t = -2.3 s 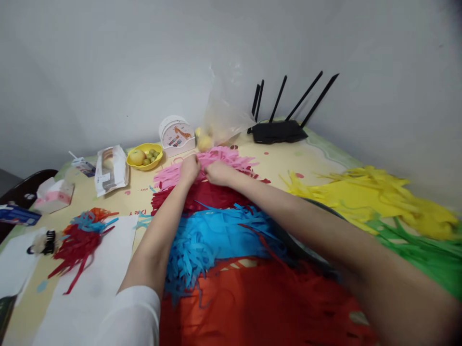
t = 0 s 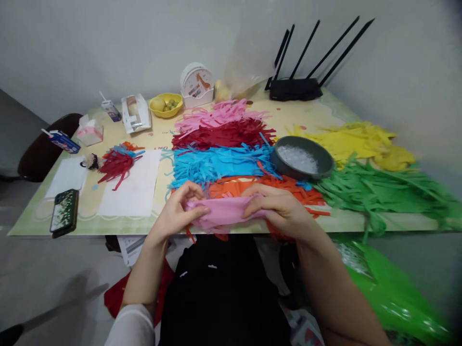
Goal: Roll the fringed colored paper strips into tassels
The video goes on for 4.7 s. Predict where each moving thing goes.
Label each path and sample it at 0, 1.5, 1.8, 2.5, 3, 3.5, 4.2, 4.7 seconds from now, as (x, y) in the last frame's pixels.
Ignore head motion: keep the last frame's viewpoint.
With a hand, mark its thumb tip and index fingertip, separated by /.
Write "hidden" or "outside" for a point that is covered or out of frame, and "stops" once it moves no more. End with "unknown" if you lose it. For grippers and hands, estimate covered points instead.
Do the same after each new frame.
left hand: (209, 209)/(207, 197) (202, 208)/(207, 213) (204, 209)/(203, 214) (208, 204)/(203, 216) (225, 215)/(222, 220) (220, 212)/(212, 230) (212, 209)/(215, 216) (217, 208)/(211, 215)
right hand: (256, 206)/(242, 220) (249, 208)/(241, 215) (249, 210)/(237, 215) (242, 210)/(246, 214) (241, 210)/(241, 211) (238, 212)/(240, 218) (247, 211)/(239, 215) (241, 208)/(238, 205)

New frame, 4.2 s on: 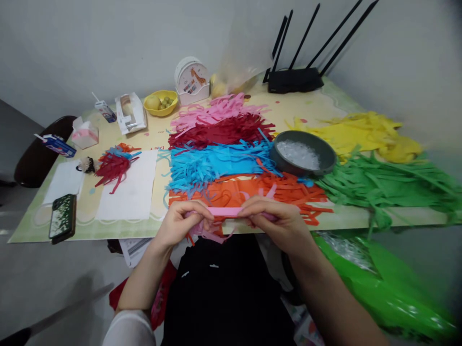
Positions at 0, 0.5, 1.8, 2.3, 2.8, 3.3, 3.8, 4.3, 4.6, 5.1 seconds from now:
pink fringed paper strip: (224, 211) (226, 211) (233, 225) (232, 229) (243, 214) (231, 227) (230, 218) (225, 218) (224, 215) (217, 220)
small clear plastic clip: hidden hidden hidden hidden hidden hidden (276, 154) (234, 199) (228, 201) (226, 204)
left hand: (209, 214)/(213, 221) (214, 212)/(209, 219) (227, 227)/(232, 228) (222, 226)/(233, 222) (237, 209)/(244, 203) (224, 197)/(231, 205) (232, 193)/(230, 194) (230, 199)/(231, 202) (227, 205)/(229, 206) (223, 208)/(225, 209)
right hand: (246, 214)/(238, 219) (239, 211)/(236, 208) (253, 232)/(239, 239) (231, 233)/(230, 238) (239, 210)/(236, 209) (284, 146)/(283, 148) (279, 155)/(275, 153) (235, 201)/(236, 199) (230, 203)/(229, 201) (226, 206)/(225, 205)

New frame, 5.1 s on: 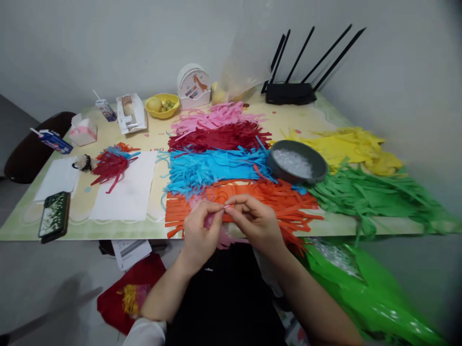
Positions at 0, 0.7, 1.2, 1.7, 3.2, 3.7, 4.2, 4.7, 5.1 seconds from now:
pink fringed paper strip: (217, 222) (217, 230) (211, 226) (93, 171) hidden hidden hidden (110, 169) (110, 169)
yellow fringed paper strip: hidden hidden hidden hidden (360, 131) (363, 132) (365, 133) (362, 114) outside
left hand: (222, 211)/(224, 212) (226, 213)/(221, 212) (204, 212)/(199, 215) (125, 165)/(128, 164) (374, 147)/(368, 140) (359, 150)/(349, 142) (357, 144)/(348, 137) (378, 69)/(380, 71) outside
right hand: (225, 209)/(224, 208) (226, 210)/(224, 214) (228, 203)/(224, 204) (245, 217)/(237, 209) (355, 152)/(357, 146) unknown

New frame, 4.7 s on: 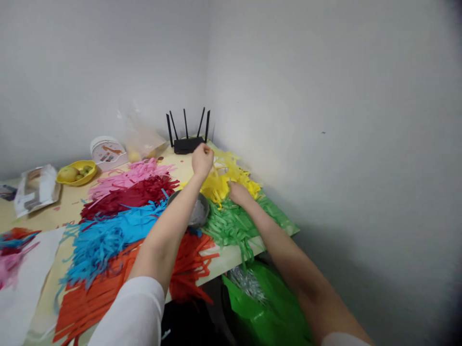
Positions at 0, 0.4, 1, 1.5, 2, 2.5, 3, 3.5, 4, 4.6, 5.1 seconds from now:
yellow fringed paper strip: (216, 175) (131, 122) (92, 274) (94, 302) (92, 309) (92, 317) (100, 319) (99, 312) (98, 314) (107, 308) (96, 313)
left hand: (209, 151)/(212, 151) (100, 140)/(98, 144) (65, 282)/(72, 265) (66, 312)/(86, 286) (58, 326)/(75, 320) (80, 319)/(82, 320) (83, 311)/(93, 318) (77, 320)/(86, 316) (73, 326)/(70, 339) (86, 318)/(91, 314) (69, 326)/(80, 325)
right hand: (226, 192)/(228, 186) (232, 191)/(234, 190) (123, 266)/(106, 259) (127, 289)/(97, 291) (132, 298)/(102, 327) (120, 312)/(92, 329) (110, 308)/(120, 311) (119, 306)/(111, 310) (131, 306)/(110, 331) (123, 303)/(123, 306) (118, 309)/(107, 318)

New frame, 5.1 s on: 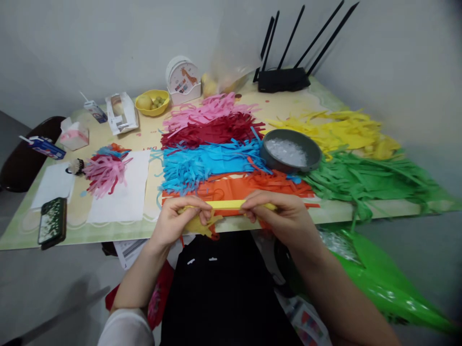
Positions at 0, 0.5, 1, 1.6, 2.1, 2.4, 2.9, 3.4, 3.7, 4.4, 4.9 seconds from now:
yellow fringed paper strip: (226, 205) (224, 205) (224, 207) (224, 219) (232, 221) (236, 218) (241, 195) (246, 214) (237, 217) (224, 215) (219, 218)
left hand: (201, 207)/(209, 210) (206, 208)/(203, 210) (205, 209)/(212, 204) (209, 218)/(218, 213) (220, 219)/(232, 214) (227, 211)/(236, 208) (221, 186)/(231, 187) (237, 192)/(237, 192) (237, 193)/(233, 198) (227, 196)/(228, 197) (220, 200)/(222, 200)
right hand: (247, 207)/(242, 210) (241, 204)/(235, 197) (242, 206)/(234, 203) (244, 222)/(232, 228) (237, 223)/(231, 231) (241, 221)/(234, 224) (278, 156)/(270, 159) (283, 151)/(281, 151) (282, 152)/(281, 154) (230, 201)/(228, 199) (224, 197)/(223, 199)

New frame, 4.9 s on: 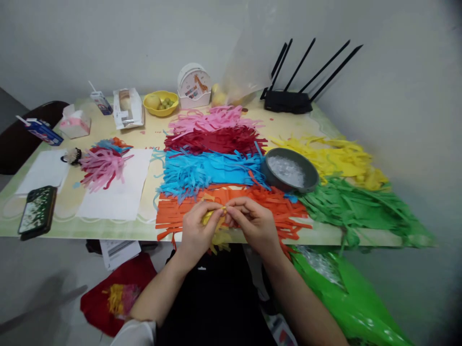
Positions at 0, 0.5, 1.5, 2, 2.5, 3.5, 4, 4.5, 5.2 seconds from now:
yellow fringed paper strip: (219, 229) (220, 229) (179, 237) (88, 175) (123, 157) hidden hidden hidden hidden
small clear plastic clip: (224, 210) (224, 208) (169, 204) hidden hidden hidden hidden hidden hidden
left hand: (222, 211)/(223, 211) (221, 213)/(218, 211) (156, 213)/(152, 212) (123, 157)/(126, 163) unknown
right hand: (227, 208)/(225, 209) (224, 207)/(223, 208) (223, 224)/(218, 212) (281, 234)/(276, 227) (387, 220)/(369, 211) (384, 207)/(388, 207) (387, 207)/(390, 208) (390, 207)/(393, 209) (408, 214)/(397, 206)

